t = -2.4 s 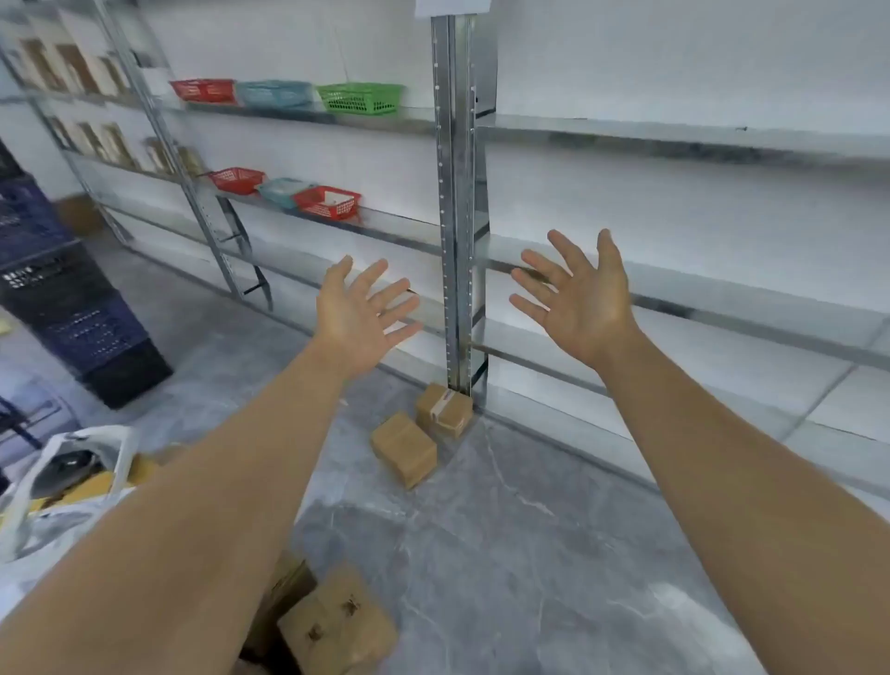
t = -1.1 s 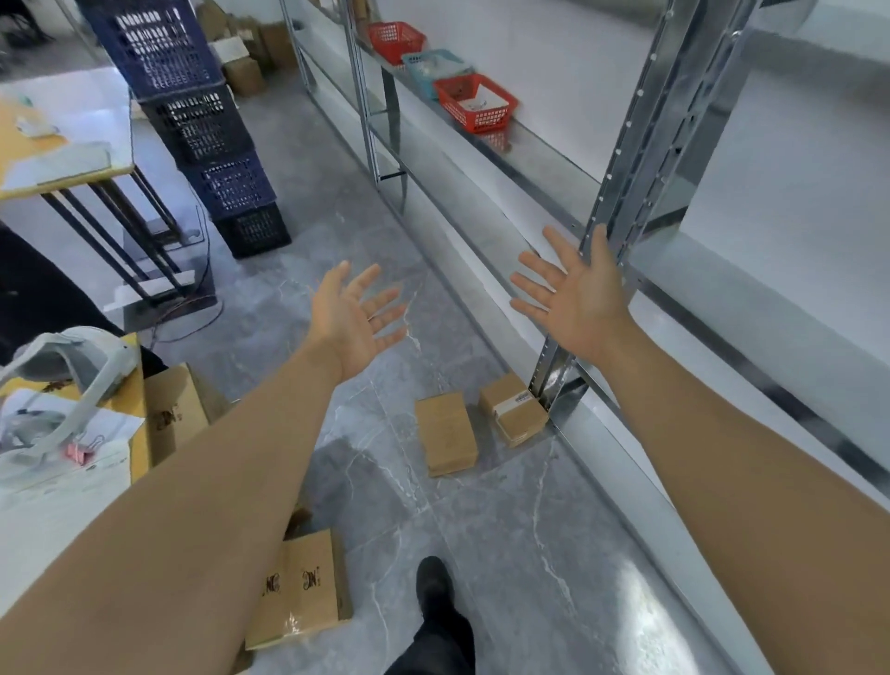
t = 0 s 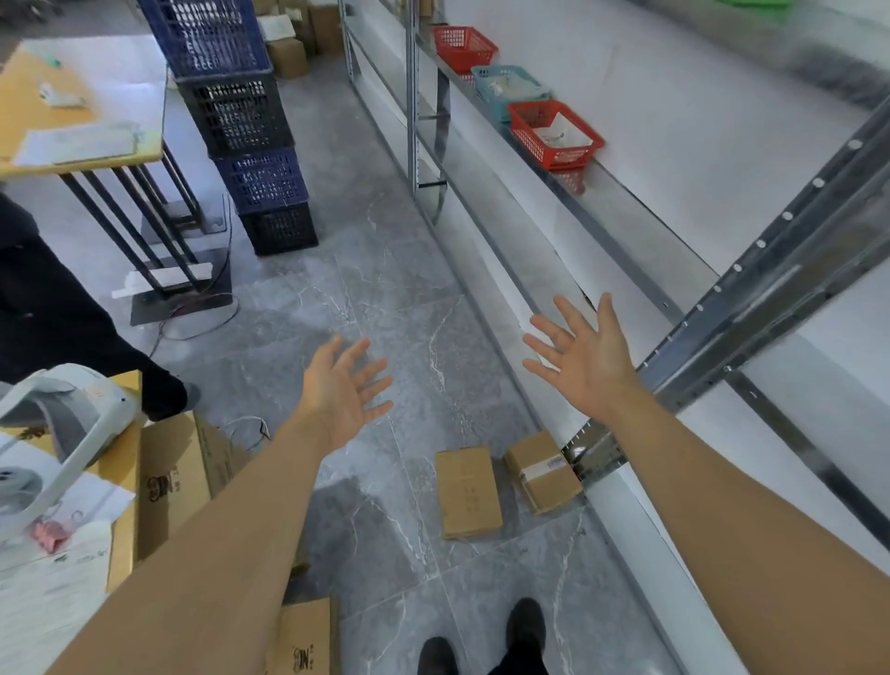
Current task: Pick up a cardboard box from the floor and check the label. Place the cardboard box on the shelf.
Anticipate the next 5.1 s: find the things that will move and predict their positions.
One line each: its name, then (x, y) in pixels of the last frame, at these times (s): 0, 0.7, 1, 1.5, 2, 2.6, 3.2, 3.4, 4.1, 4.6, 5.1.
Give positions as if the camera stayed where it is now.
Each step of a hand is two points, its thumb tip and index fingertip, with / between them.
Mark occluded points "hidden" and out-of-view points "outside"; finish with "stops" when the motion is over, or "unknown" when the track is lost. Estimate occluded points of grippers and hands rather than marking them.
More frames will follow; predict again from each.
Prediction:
cardboard box with 7786 label: (469, 491) (469, 491) (469, 491) (469, 491) (468, 493) (496, 438) (560, 251) (590, 232) (669, 245) (606, 263) (609, 267)
left hand: (344, 337)/(374, 340) (389, 405)/(403, 409) (401, 435)/(411, 437) (415, 456)/(410, 457) (442, 477)/(456, 483) (456, 430)/(468, 432) (490, 253)/(490, 222) (523, 226)/(497, 201) (603, 254)/(627, 197) (611, 331)/(559, 279) (598, 329)/(564, 212)
right hand: (604, 291)/(555, 294) (548, 391)/(524, 396) (529, 424)/(514, 427) (503, 450)/(497, 452) (493, 467)/(484, 476) (518, 418)/(517, 409) (646, 223)/(663, 173) (702, 198)/(721, 141) (865, 219)/(729, 208) (799, 235)/(749, 191) outside/(794, 161)

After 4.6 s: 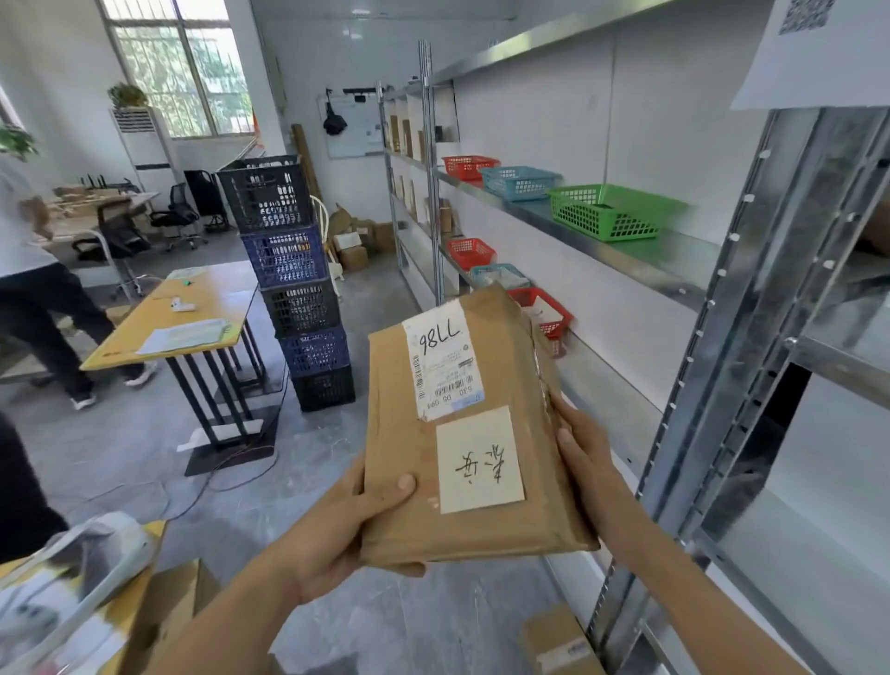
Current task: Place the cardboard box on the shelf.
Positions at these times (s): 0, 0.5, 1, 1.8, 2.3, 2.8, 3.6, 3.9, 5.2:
cardboard box with 7786 label: (467, 434) (461, 435) (468, 382) (560, 356) (560, 366) (736, 438) hidden hidden hidden
left hand: (417, 488)/(412, 449) (412, 486)/(401, 408) (389, 393)/(395, 378) (464, 347)/(450, 318) (492, 361)/(488, 321) (612, 393)/(631, 372) unknown
right hand: (552, 420)/(542, 387) (581, 397)/(567, 367) (562, 402)/(570, 393) (647, 414)/(678, 347) (611, 402)/(605, 371) (838, 525)/(847, 467) unknown

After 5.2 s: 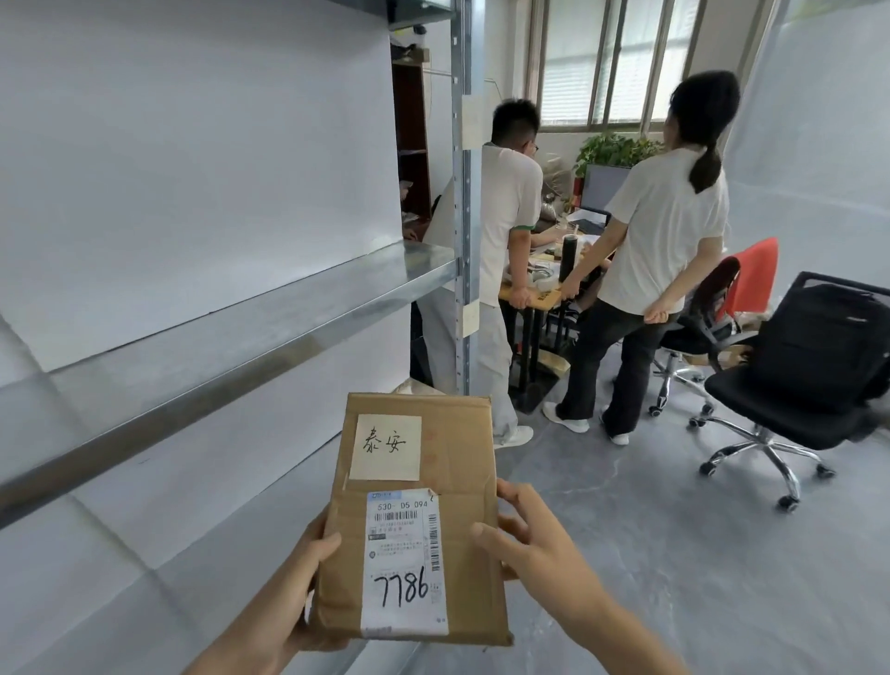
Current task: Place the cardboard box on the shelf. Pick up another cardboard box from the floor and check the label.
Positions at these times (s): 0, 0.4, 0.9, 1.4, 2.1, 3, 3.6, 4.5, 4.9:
cardboard box with 7786 label: (414, 518) (450, 465) (416, 412) (402, 395) (407, 388) hidden hidden hidden hidden
left hand: (333, 554)/(350, 527) (394, 477)/(402, 456) (367, 415)/(364, 418) (358, 406)/(356, 404) (350, 396)/(351, 403) unknown
right hand: (470, 520)/(478, 486) (500, 417)/(508, 388) (467, 381)/(466, 378) (441, 384)/(442, 359) (443, 374)/(438, 365) outside unknown

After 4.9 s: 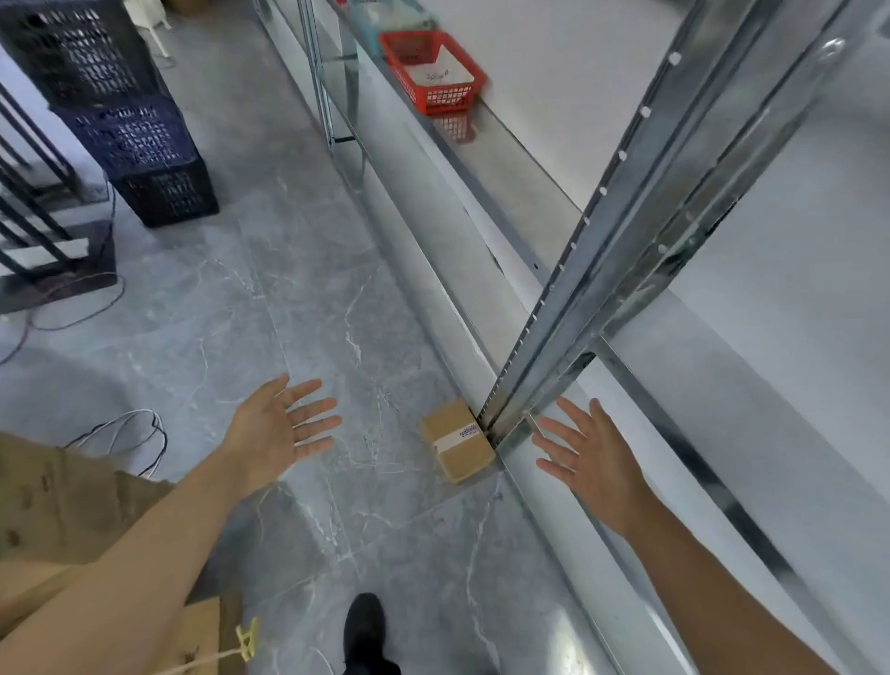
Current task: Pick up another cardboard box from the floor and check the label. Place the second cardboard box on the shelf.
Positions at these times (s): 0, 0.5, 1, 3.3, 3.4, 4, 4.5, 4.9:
cardboard box with white and purple tape: (458, 441) (458, 441) (458, 441) (378, 150) (469, 155) (499, 224) (463, 240) (525, 100)
left hand: (291, 378)/(324, 386) (350, 372)/(362, 375) (406, 407)/(406, 410) (97, 112)/(194, 112) (138, 109)/(228, 71) (271, 217)/(321, 148) (262, 198)/(275, 53) (236, 52)/(249, 67)
right hand: (587, 403)/(553, 401) (502, 377)/(490, 378) (472, 410)/(464, 412) (549, 202)/(517, 87) unknown

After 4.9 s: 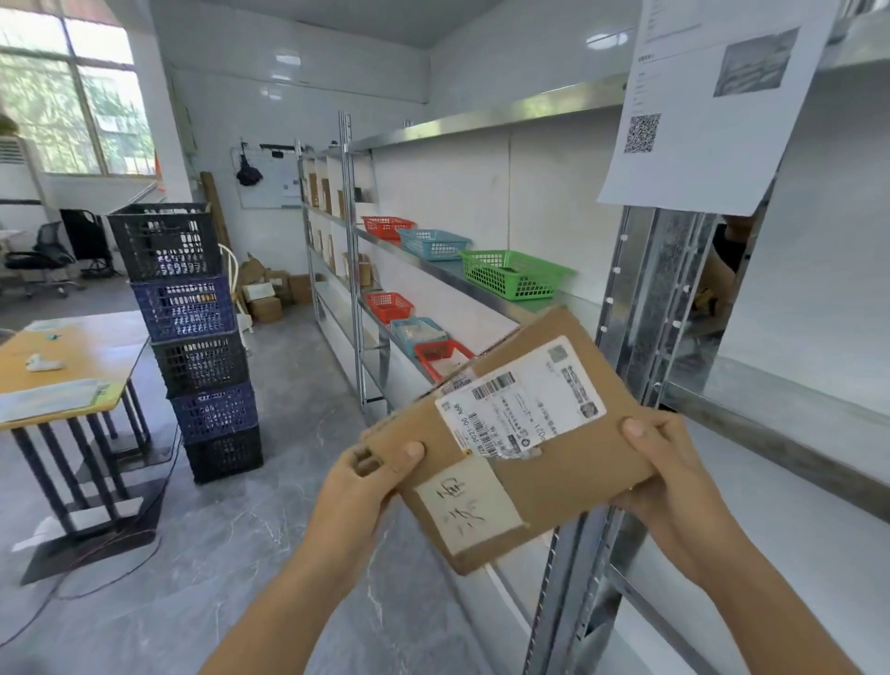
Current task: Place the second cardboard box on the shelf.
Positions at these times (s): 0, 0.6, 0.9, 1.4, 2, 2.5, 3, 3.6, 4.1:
cardboard box with white and purple tape: (512, 438) (521, 468) (526, 418) (664, 536) hidden hidden hidden hidden hidden
left hand: (432, 452)/(408, 435) (417, 458)/(420, 418) (469, 418)/(465, 369) (588, 499)/(588, 440) unknown
right hand: (615, 423)/(615, 423) (605, 442)/(644, 382) (586, 459)/(589, 439) (772, 567)/(752, 509) unknown

